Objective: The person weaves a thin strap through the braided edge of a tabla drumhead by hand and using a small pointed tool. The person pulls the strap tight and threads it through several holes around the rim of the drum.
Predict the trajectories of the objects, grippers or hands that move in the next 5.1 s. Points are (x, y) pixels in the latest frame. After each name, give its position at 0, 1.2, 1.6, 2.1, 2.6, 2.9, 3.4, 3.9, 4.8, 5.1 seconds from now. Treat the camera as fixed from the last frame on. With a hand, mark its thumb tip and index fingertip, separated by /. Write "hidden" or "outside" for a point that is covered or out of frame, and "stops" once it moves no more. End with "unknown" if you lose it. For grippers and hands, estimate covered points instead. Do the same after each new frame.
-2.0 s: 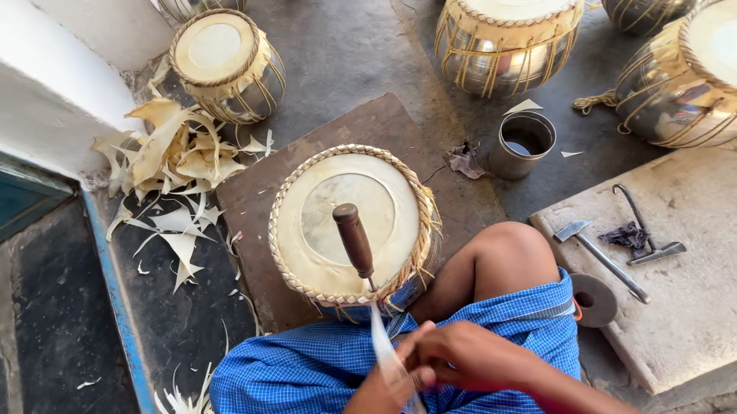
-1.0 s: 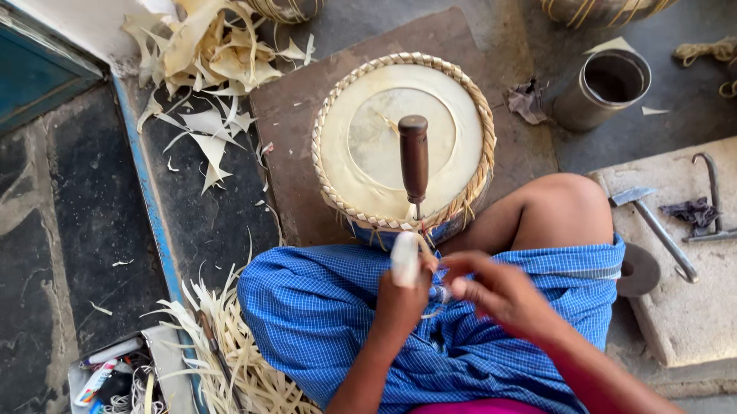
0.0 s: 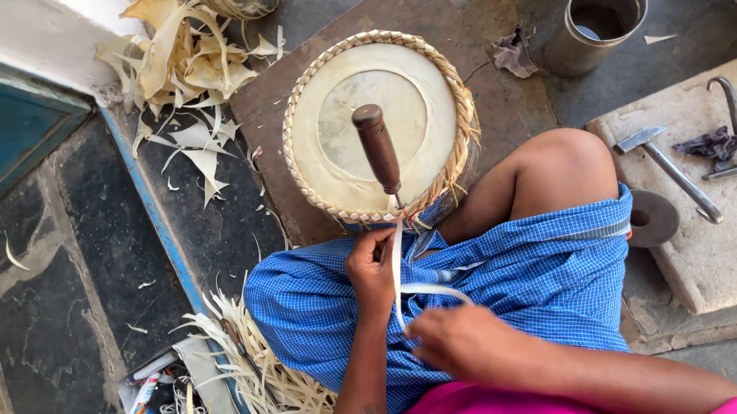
tabla drum with braided rim and blue base: (378, 130) (378, 130) (378, 130) (378, 130) (358, 126) (354, 119) (385, 139) (364, 127) stops
awl with dark wooden handle: (379, 153) (379, 153) (379, 153) (378, 150) (362, 122) (360, 107) outside (471, 352) (469, 313) (469, 313)
long thin rawhide strap: (415, 290) (385, 301) (380, 279) (300, 273) (300, 273) (300, 273) (300, 273) (308, 293) (144, 345) (228, 296)
left hand: (396, 236)/(394, 230) (401, 230)/(406, 227) (401, 225)/(402, 222) (399, 226)/(401, 204) (405, 206)/(407, 185) (403, 200)/(401, 177) (420, 224)/(425, 208) (393, 246)/(406, 227) (372, 322)/(363, 294) (406, 295)/(394, 228)
right hand: (418, 350)/(410, 328) (438, 270)/(425, 232) (419, 228)/(423, 222) (370, 165)/(384, 102) (332, 85)/(318, 42) (321, 46)/(306, 26) outside (526, 383)/(510, 384) (408, 194)/(407, 185) (407, 186)/(414, 184)

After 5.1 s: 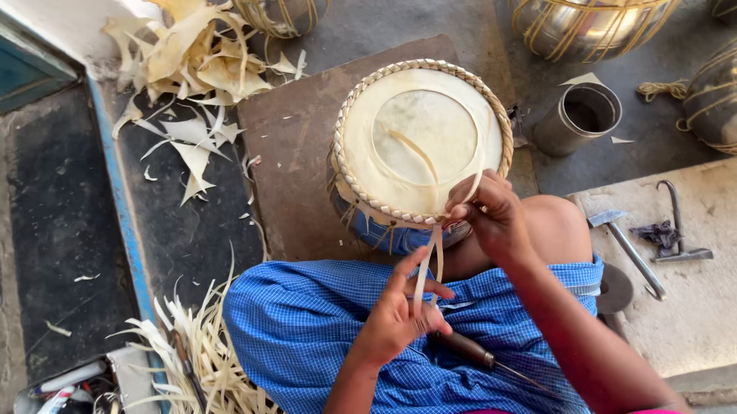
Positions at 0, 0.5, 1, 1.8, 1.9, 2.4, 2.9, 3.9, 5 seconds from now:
long thin rawhide strap: (435, 247) (441, 202) (447, 240) (474, 178) (452, 170) (495, 189) (501, 164) (531, 146) (525, 118)
left hand: (436, 312)/(422, 246) (422, 249)/(435, 265) (429, 246)/(436, 251) (444, 243)/(438, 251) (446, 243)/(440, 251) (443, 244)/(437, 249) (434, 241)/(431, 244) (441, 230)/(428, 221) (438, 231)/(429, 204)
right hand: (447, 207)/(451, 205) (426, 227)/(432, 217) (441, 236)/(438, 207) (457, 218)/(454, 200) (449, 222)/(447, 211) (471, 228)/(457, 194) (457, 203)/(450, 204) (485, 182)/(465, 187) (447, 336)/(448, 304)

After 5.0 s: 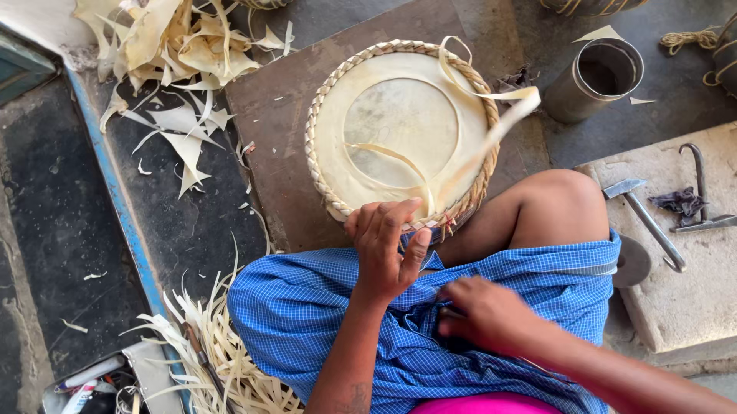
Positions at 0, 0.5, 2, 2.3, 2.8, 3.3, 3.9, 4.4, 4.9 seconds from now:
tabla drum with braided rim and blue base: (402, 138) (395, 131) (384, 130) (379, 137) (377, 139) (374, 142) (374, 144) (370, 133) (370, 135)
awl with dark wooden handle: (478, 331) (514, 295) (545, 271) (552, 304) (531, 299) (541, 295) (552, 273) (567, 263) (548, 251)
left hand: (428, 230)/(417, 200) (421, 228)/(415, 201) (460, 238)/(426, 217) (469, 235)/(422, 216) (471, 239)/(423, 216) (470, 236)/(422, 216) (473, 231)/(422, 217) (471, 224)/(422, 220) (473, 224)/(422, 221)
right hand: (442, 327)/(443, 294) (506, 271)/(460, 262) (558, 303)/(556, 272) (552, 329)/(541, 270) (523, 318)/(512, 269) (542, 304)/(531, 259) (545, 276)/(532, 238) (566, 260)/(548, 242) (546, 268)/(512, 227)

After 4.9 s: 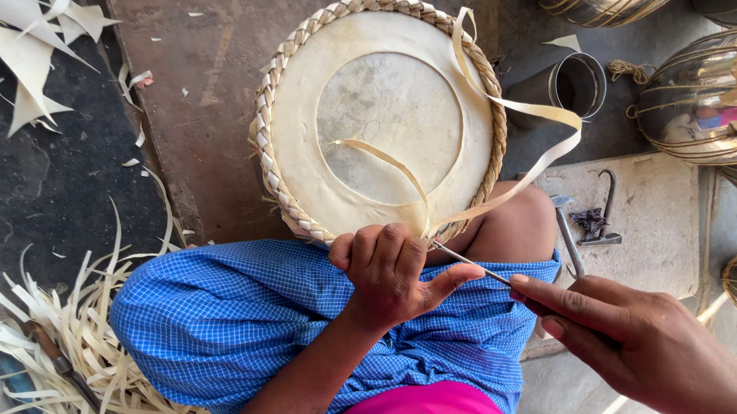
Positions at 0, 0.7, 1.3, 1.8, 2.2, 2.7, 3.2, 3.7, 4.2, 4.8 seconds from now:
tabla drum with braided rim and blue base: (380, 127) (384, 127) (384, 128) (379, 127) (384, 126) (397, 125) (401, 128) (426, 151) stops
awl with dark wooden handle: (550, 308) (557, 295) (552, 302) (541, 308) (536, 301) (505, 322) (518, 322) (493, 344) (490, 368) (490, 368)
short thin rawhide strap: (395, 162) (395, 162) (395, 162) (395, 162) (395, 162) (395, 162) (395, 162) (419, 169) (426, 169) (448, 190)
left hand: (484, 269)/(419, 251) (488, 270)/(424, 251) (487, 281)/(424, 247) (487, 283)/(422, 255) (487, 290)/(421, 257) (485, 289)/(419, 261) (472, 280)/(409, 265) (436, 202)/(416, 201) (411, 198)/(393, 201) (437, 222)/(429, 214)
right hand: (550, 329)/(521, 276) (559, 302)/(531, 261) (559, 296)/(529, 272) (554, 310)/(525, 274) (523, 323)/(508, 280) (494, 327)/(473, 287) (486, 321)/(457, 278) (461, 302)/(409, 274) (458, 277)/(434, 256) (463, 272)/(440, 263)

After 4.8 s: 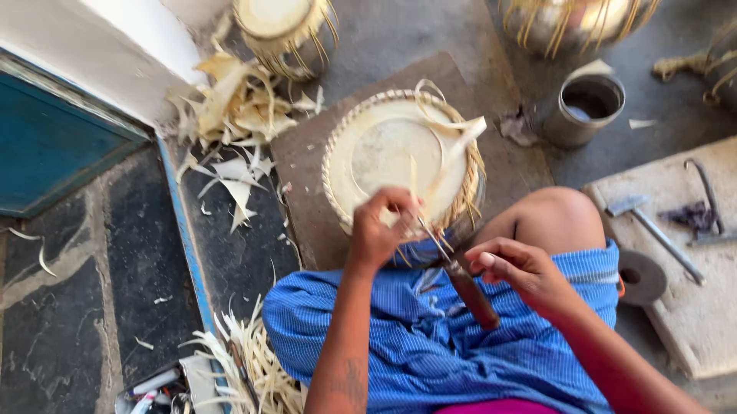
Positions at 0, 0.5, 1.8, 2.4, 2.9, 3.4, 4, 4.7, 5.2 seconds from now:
awl with dark wooden handle: (470, 292) (470, 292) (462, 294) (466, 300) (515, 371) (444, 340) (446, 345) (457, 336) (464, 319)
short thin rawhide strap: (412, 184) (440, 251) (400, 210) (414, 217) (418, 232) (428, 231) (428, 231) (428, 231) (422, 236)
left hand: (417, 207)/(411, 203) (433, 245)/(427, 241) (403, 223)/(392, 229) (415, 230)/(409, 233) (414, 234)/(409, 232) (347, 249)/(344, 234) (281, 292)/(308, 272) (318, 272)/(352, 261) (416, 253)/(407, 230)
right hand: (489, 258)/(473, 258) (464, 276)/(449, 283) (442, 301)/(442, 265) (440, 282)/(431, 278) (508, 392)/(498, 368) (443, 346)/(431, 333) (447, 352)/(434, 334) (450, 326)/(441, 310) (438, 249)/(443, 261)

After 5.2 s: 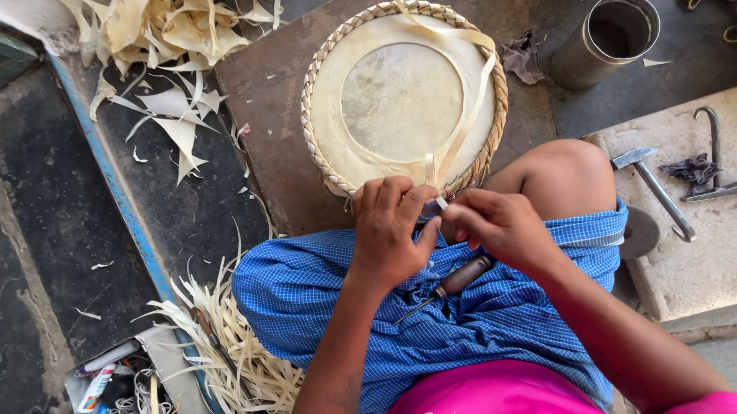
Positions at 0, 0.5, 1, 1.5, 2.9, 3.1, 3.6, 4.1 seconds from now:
awl with dark wooden handle: (461, 278) (461, 278) (466, 269) (536, 265) (552, 109) (555, 104) (548, 98) (560, 109)
short thin rawhide strap: (438, 195) (480, 233) (482, 248) stops
left hand: (434, 220)/(427, 193) (434, 210)/(427, 199) (431, 209)/(427, 199) (437, 207)/(425, 190) (445, 198)/(423, 191) (449, 198)/(421, 191) (448, 196)/(422, 190) (446, 189)/(421, 186)
right hand: (455, 209)/(456, 221) (548, 257)/(551, 275) (477, 262)/(481, 252) (526, 288)/(502, 246) (499, 27)/(516, 12) (495, 48)/(515, 33) (528, 31)/(553, 15) (525, 59)/(537, 51)

